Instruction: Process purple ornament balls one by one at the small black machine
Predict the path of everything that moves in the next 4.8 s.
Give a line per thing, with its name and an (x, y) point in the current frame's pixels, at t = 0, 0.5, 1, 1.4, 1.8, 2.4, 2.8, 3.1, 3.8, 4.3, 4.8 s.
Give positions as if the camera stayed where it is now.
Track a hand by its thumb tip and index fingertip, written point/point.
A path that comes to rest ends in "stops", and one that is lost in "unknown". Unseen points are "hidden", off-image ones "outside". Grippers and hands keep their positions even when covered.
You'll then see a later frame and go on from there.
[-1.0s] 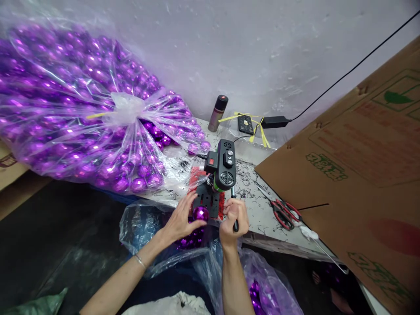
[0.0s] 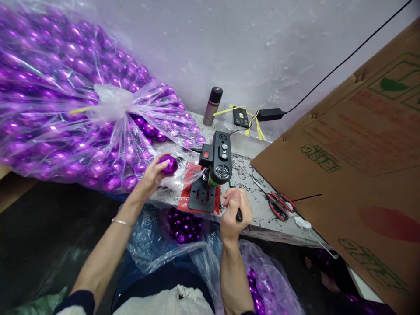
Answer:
black press lever handle: (239, 214) (240, 214) (239, 216) (226, 221) (226, 221) (223, 219) (239, 214) (233, 217) (239, 213) (238, 215) (237, 216)
purple ornament ball: (169, 164) (194, 191) (205, 191) (205, 192) (206, 192) (207, 190) (198, 203) hidden hidden hidden hidden
purple ornament ball: hidden hidden hidden (173, 162) (173, 162) (173, 162) (173, 162) (175, 162) (193, 190) (206, 193) (204, 190)
left hand: (169, 161)/(170, 156) (197, 193)/(194, 186) (208, 198)/(204, 183) (208, 197)/(205, 183) (210, 197)/(206, 183) (210, 197)/(206, 183) (205, 213)/(199, 190) (181, 168)/(178, 157) (197, 194)/(192, 178) (206, 200)/(205, 185) (206, 197)/(206, 182)
right hand: (234, 194)/(223, 207) (235, 193)/(224, 207) (233, 195)/(223, 206) (227, 206)/(216, 212) (226, 207)/(215, 213) (223, 208)/(215, 214) (235, 192)/(224, 205) (229, 199)/(219, 209) (234, 193)/(224, 207) (232, 195)/(222, 206) (231, 196)/(222, 207)

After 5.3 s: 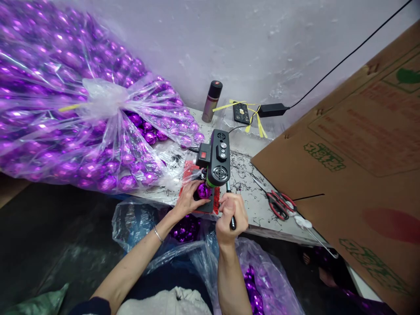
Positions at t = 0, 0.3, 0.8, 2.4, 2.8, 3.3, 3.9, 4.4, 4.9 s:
black press lever handle: (233, 221) (225, 224) (223, 223) (227, 221) (238, 216) (239, 215) (231, 221) (224, 223) (223, 221)
purple ornament ball: hidden hidden hidden (181, 143) (184, 181) (199, 187) (203, 190) stops
left hand: (206, 199)/(204, 182) (206, 199)/(204, 182) (207, 199)/(204, 182) (188, 149)/(183, 139) (183, 179)/(184, 172) (202, 193)/(196, 179) (205, 197)/(201, 184) stops
right hand: (227, 202)/(217, 212) (223, 209)/(213, 214) (223, 210)/(213, 214) (226, 203)/(216, 214) (231, 194)/(221, 206) (233, 192)/(224, 206) (227, 202)/(217, 210) (224, 209)/(213, 214) (223, 210)/(213, 214)

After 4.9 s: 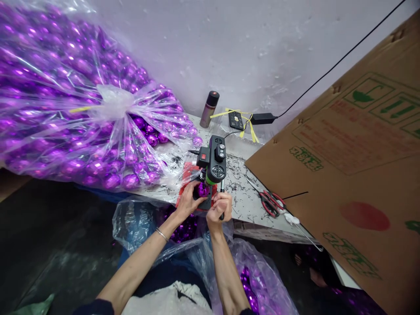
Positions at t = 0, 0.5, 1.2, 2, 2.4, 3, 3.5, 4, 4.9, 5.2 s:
black press lever handle: (222, 214) (234, 207) (227, 213) (231, 210) (230, 211) (231, 211) (223, 215) (222, 216) (232, 209) (227, 212)
purple ornament ball: (203, 189) (194, 202) hidden hidden hidden hidden hidden hidden hidden hidden
purple ornament ball: hidden hidden (149, 134) (190, 188) (198, 189) (202, 190) (203, 190) (203, 191) (197, 202) hidden
left hand: (204, 197)/(200, 184) (195, 210)/(195, 196) (163, 141)/(157, 138) (196, 190)/(192, 177) (200, 195)/(199, 181) (206, 197)/(202, 180) (206, 197)/(202, 182) (207, 197)/(202, 183) (202, 215)/(196, 188) (176, 168)/(173, 159)
right hand: (222, 204)/(212, 209) (231, 190)/(221, 201) (225, 198)/(214, 207) (227, 193)/(218, 203) (227, 194)/(218, 204) (227, 194)/(218, 203) (222, 202)/(212, 208) (222, 203)/(213, 209) (228, 193)/(219, 204) (224, 197)/(214, 205)

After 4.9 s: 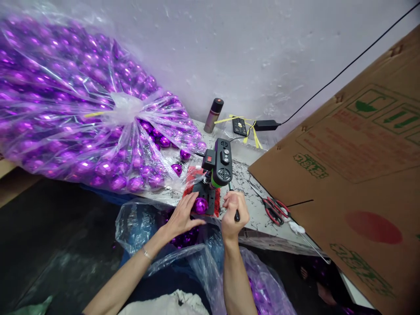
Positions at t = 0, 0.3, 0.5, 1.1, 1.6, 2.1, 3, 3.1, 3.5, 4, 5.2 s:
black press lever handle: (237, 214) (231, 217) (231, 217) (241, 212) (240, 213) (239, 215) (227, 220) (226, 220) (221, 220) (235, 215) (234, 216)
purple ornament ball: (177, 169) (178, 168) (182, 172) (188, 188) (203, 194) (206, 194) (207, 194) (206, 195) (207, 195) (194, 223) hidden
purple ornament ball: (185, 155) (185, 155) (185, 155) (185, 155) (185, 155) (185, 155) (185, 155) (185, 155) (185, 155) (185, 155) (183, 178)
left hand: (205, 220)/(200, 192) (181, 171)/(178, 163) (182, 177)/(184, 164) (194, 189)/(187, 178) (206, 201)/(204, 187) (209, 200)/(206, 185) (211, 202)/(207, 187) (210, 201)/(207, 187) (210, 200)/(207, 186) (200, 232)/(192, 201) (181, 173)/(184, 169)
right hand: (233, 198)/(224, 208) (229, 201)/(219, 209) (229, 202)/(219, 210) (236, 193)/(226, 206) (235, 195)/(226, 207) (234, 196)/(224, 206) (227, 208)/(217, 213) (227, 208)/(217, 213) (223, 208)/(215, 214) (233, 197)/(223, 208) (231, 198)/(222, 208)

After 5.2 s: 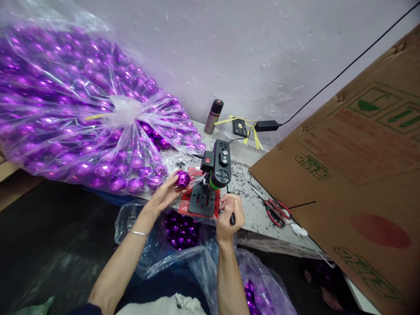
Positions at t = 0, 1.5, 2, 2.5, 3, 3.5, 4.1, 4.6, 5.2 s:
black press lever handle: (232, 218) (232, 219) (231, 219) (231, 219) (232, 219) (236, 216) (238, 214) (228, 221) (225, 223)
purple ornament ball: (182, 179) (200, 191) (200, 190) (201, 190) (187, 190) (186, 194) (205, 195) stops
left hand: (180, 175)/(183, 171) (205, 198)/(200, 182) (205, 198)/(200, 182) (205, 198)/(200, 182) (188, 190)/(187, 181) (183, 192)/(186, 189) (208, 203)/(203, 187) stops
right hand: (230, 200)/(220, 210) (228, 202)/(218, 210) (229, 202)/(219, 210) (229, 202)/(219, 211) (229, 202)/(219, 212) (233, 197)/(223, 210) (234, 195)/(225, 207) (227, 206)/(217, 213) (225, 210)/(216, 215)

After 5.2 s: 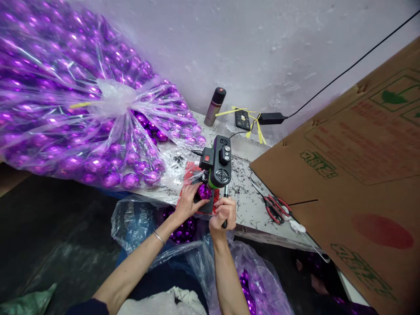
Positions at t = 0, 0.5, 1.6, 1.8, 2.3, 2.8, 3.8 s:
black press lever handle: (224, 222) (223, 221) (231, 220) (238, 218) (241, 216) (232, 222) (223, 222)
purple ornament ball: hidden hidden (170, 141) (180, 167) (203, 191) stops
left hand: (207, 200)/(203, 184) (209, 198)/(204, 183) (177, 146)/(172, 136) (185, 168)/(182, 159) (205, 198)/(201, 183) stops
right hand: (224, 209)/(215, 213) (224, 209)/(214, 215) (229, 203)/(218, 213) (235, 198)/(223, 209) (236, 194)/(226, 208) (228, 203)/(218, 210) (223, 210)/(213, 214)

